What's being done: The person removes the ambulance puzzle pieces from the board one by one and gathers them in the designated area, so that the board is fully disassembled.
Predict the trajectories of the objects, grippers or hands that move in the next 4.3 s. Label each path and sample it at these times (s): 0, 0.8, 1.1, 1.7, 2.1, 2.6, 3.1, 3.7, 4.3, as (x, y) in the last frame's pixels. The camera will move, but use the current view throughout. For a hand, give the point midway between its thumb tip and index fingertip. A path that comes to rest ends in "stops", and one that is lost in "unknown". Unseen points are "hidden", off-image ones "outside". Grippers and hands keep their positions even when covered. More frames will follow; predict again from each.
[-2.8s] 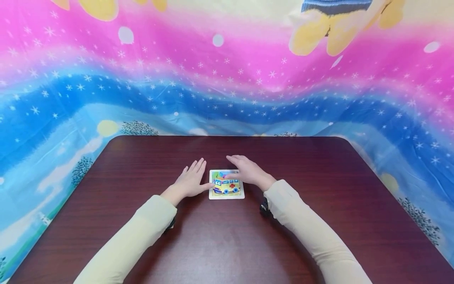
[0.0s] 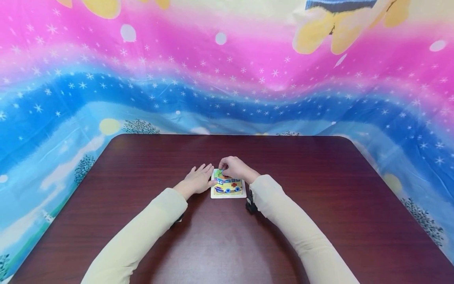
green corner puzzle piece: (219, 174) (224, 170) (234, 168) (253, 171) (256, 173) stops
right hand: (222, 172) (228, 169) (238, 166) (258, 169) (260, 171) (260, 171) (259, 170) (247, 167) (233, 172)

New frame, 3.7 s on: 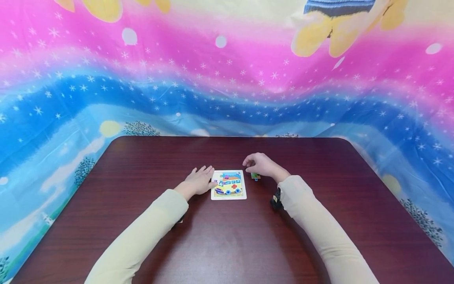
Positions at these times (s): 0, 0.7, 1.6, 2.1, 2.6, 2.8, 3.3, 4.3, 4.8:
blue and red edge puzzle piece: (228, 176) (228, 176) (226, 175) (227, 174) (227, 175) (227, 175) (227, 174) (242, 168) (258, 168)
right hand: (247, 168) (233, 173) (225, 178) (225, 179) (228, 177) (228, 177) (228, 177) (245, 169) (261, 170)

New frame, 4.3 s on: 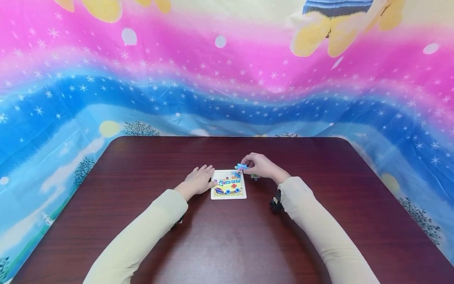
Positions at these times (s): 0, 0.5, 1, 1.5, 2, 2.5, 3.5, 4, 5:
blue and red edge puzzle piece: (242, 167) (257, 168) (266, 172) stops
right hand: (245, 169) (261, 169) (270, 173) (271, 174) (271, 174) (267, 171) (242, 174) (235, 179) (236, 179)

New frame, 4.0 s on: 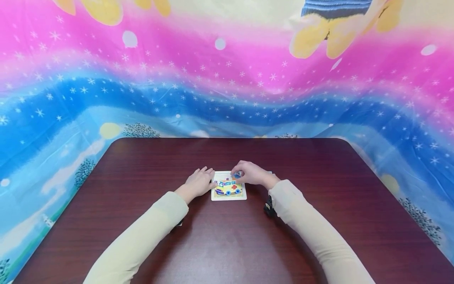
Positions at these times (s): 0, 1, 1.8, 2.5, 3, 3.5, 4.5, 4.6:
blue and orange corner puzzle piece: (237, 175) (237, 174) (236, 175) (241, 172) (257, 168) (272, 168) (281, 174) (281, 174)
right hand: (235, 180) (236, 180) (236, 177) (244, 173) (261, 169) (276, 169) (285, 175) (285, 175)

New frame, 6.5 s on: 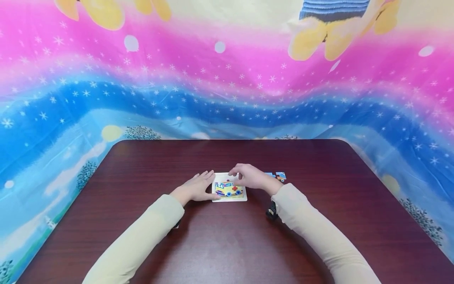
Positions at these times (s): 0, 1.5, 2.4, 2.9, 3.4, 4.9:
ambulance windshield puzzle piece: (219, 186) (220, 186) (220, 186) (220, 185) (221, 186) (259, 188)
right hand: (232, 181) (223, 189) (224, 185) (225, 185) (225, 184) (265, 188)

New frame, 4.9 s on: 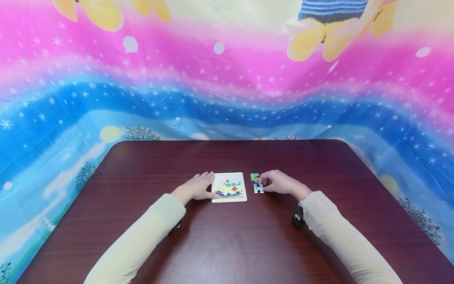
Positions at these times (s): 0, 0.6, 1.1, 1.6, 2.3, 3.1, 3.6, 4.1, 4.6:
right hand: (264, 188) (264, 188) (263, 187) (258, 182) (241, 180) (231, 186) stops

